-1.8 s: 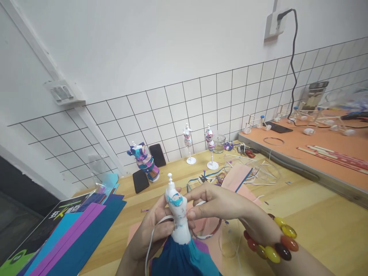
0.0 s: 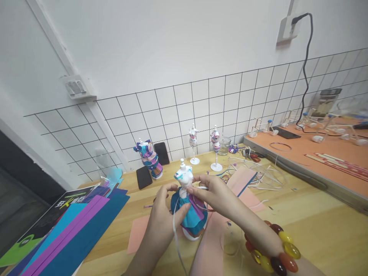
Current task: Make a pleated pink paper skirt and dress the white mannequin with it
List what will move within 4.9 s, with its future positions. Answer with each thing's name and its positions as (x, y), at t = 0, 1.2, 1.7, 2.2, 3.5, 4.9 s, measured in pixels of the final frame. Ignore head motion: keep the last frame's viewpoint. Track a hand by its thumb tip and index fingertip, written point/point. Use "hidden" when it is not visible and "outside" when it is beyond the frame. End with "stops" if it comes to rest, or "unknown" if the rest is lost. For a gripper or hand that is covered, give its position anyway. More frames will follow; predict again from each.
white mannequin with multicolored paper skirt: (187, 201) (182, 214) (184, 217) (183, 216) (186, 205) (166, 199)
long white tape backing strip: (175, 234) (165, 225) (163, 224) (164, 226) (170, 236) (210, 242)
left hand: (187, 204)/(182, 190) (183, 195)/(179, 186) (183, 201)/(184, 189) (181, 197)/(180, 185) (180, 195)/(178, 187) (167, 198)/(172, 184)
right hand: (186, 188)/(185, 186) (192, 189)/(200, 206) (190, 194)/(190, 209) (188, 196)/(186, 206) (191, 190)/(192, 203) (182, 208)/(187, 217)

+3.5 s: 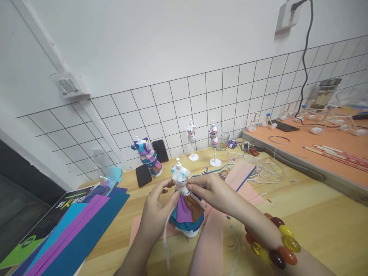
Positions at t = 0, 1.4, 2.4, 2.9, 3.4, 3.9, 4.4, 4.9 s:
white mannequin with multicolored paper skirt: (184, 201) (164, 196) (159, 196) (162, 197) (159, 201) (158, 207) (164, 201) (167, 200)
yellow and black thread snips: hidden (210, 183) (207, 183) (208, 180) (189, 190) (169, 217) (167, 216) (166, 214)
long white tape backing strip: (166, 234) (207, 238) (198, 273) stops
left hand: (178, 191)/(176, 184) (165, 195)/(170, 181) (155, 201)/(164, 190) (159, 201)/(165, 191) (161, 203)/(166, 196) (161, 207)/(168, 204) (161, 207)/(167, 205) (160, 209)/(168, 201)
right hand: (189, 186)/(190, 199) (180, 204)/(185, 213) (208, 177)/(211, 184) (209, 182)/(209, 178) (199, 185)/(200, 190) (186, 208)/(191, 213) (181, 209)/(186, 211) (176, 210)/(187, 210)

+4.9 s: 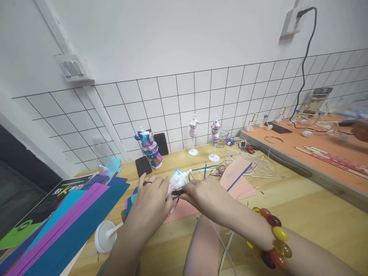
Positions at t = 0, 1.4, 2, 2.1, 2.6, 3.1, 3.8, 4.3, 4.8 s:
white mannequin with multicolored paper skirt: (172, 186) (144, 181) (138, 181) (138, 181) (140, 182) (145, 180) (137, 182) stops
thin tape roll: hidden (178, 146) (176, 171) stops
yellow and black thread snips: (179, 192) (182, 130) (180, 166) (178, 168) (177, 173) (177, 173) (178, 171) (177, 166) (197, 170)
long white tape backing strip: (221, 242) (198, 193) (197, 218) (197, 218) (200, 217) (226, 222) (218, 226) stops
left hand: (166, 193)/(173, 187) (151, 175)/(147, 159) (144, 173)/(141, 159) (145, 174)/(142, 159) (146, 174)/(144, 160) (150, 173)/(148, 160) (142, 174)/(141, 159) (139, 174)/(139, 159) (140, 175)/(143, 162)
right hand: (181, 195)/(190, 196) (185, 131)/(190, 137) (184, 168)/(184, 165) (182, 171)/(182, 168) (202, 187)/(202, 190) (231, 220)/(233, 226) (185, 175)/(185, 171) (185, 173)/(184, 169) (200, 168)/(201, 167)

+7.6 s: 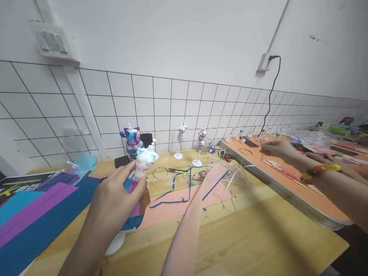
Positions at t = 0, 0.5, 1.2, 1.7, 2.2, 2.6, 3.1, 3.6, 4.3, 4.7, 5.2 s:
white mannequin with multicolored paper skirt: (136, 184) (140, 184) (145, 192) (149, 197) (145, 188) (149, 194) (164, 197) (168, 203) (164, 207) (152, 204) (154, 222)
folded pink paper strip with blue edge: (187, 234) (187, 234) (187, 245) (181, 195) (181, 172) (186, 168) (186, 179) (180, 190) (184, 222) (188, 225) (189, 211)
left hand: (143, 175)/(142, 162) (146, 177)/(146, 163) (151, 176)/(144, 169) (154, 176)/(147, 167) (140, 167)/(138, 159) (144, 171)/(146, 161) (160, 186)/(164, 179) (163, 180)/(168, 173) (168, 196)/(162, 182) (152, 202)/(140, 182) (151, 206)/(141, 202)

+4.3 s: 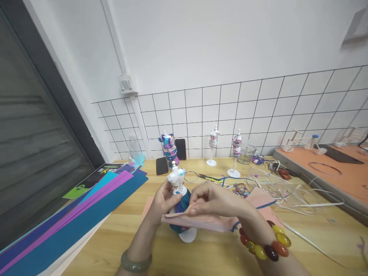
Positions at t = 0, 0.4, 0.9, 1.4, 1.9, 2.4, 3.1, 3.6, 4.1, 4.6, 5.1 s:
white mannequin with multicolored paper skirt: (181, 201) (173, 196) (172, 211) (171, 212) (171, 212) (171, 210) (168, 213) (170, 213) (171, 212) (170, 214) (172, 216)
folded pink paper strip with blue edge: (198, 222) (197, 239) (185, 227) (175, 239) (174, 238) (173, 236) (174, 221) (180, 225) (181, 224) (181, 227) (182, 228)
left hand: (184, 192)/(183, 181) (171, 193)/(166, 177) (170, 196)/(165, 192) (166, 193)/(168, 196) (168, 194)/(169, 193) (169, 199)/(170, 192) (167, 196)/(166, 189) (169, 196)/(168, 189) (170, 196)/(170, 187) (169, 196)/(169, 188) (173, 200)/(171, 190)
right hand: (189, 214)/(192, 213) (189, 214)/(195, 220) (183, 200)/(189, 210) (174, 217)/(181, 219) (174, 217)/(180, 220) (174, 214)/(182, 218) (176, 200)/(189, 211) (176, 201)/(177, 207) (177, 197)/(181, 205) stops

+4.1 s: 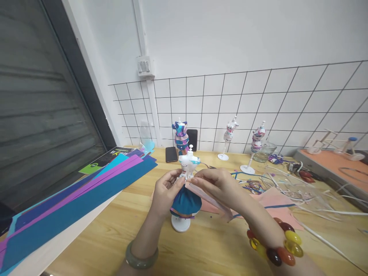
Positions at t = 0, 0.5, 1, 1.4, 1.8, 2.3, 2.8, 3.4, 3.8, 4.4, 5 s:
white mannequin with multicolored paper skirt: (186, 193) (185, 195) (187, 197) (187, 198) (187, 198) (187, 198) (188, 198) (189, 198) (190, 198) (189, 197) (191, 175)
folded pink paper strip with blue edge: (209, 199) (209, 203) (210, 204) (211, 205) (210, 201) (210, 201) (209, 199) (209, 200) (210, 201) (209, 201) (219, 183)
left hand: (186, 178)/(185, 170) (185, 177)/(184, 171) (190, 182)/(186, 173) (190, 183)/(185, 173) (190, 183)/(185, 174) (189, 181)/(184, 174) (190, 182)/(185, 174) (190, 182)/(185, 174) (191, 183)/(186, 174) (189, 181)/(186, 174) (199, 160)/(193, 160)
right hand: (194, 179)/(196, 189) (193, 180)/(198, 189) (194, 180)/(199, 188) (196, 179)/(200, 187) (196, 178)/(198, 185) (196, 178)/(198, 184) (196, 177)/(196, 182) (195, 177)/(198, 184) (196, 177)/(199, 182) (195, 179)/(198, 183) (213, 165)/(214, 168)

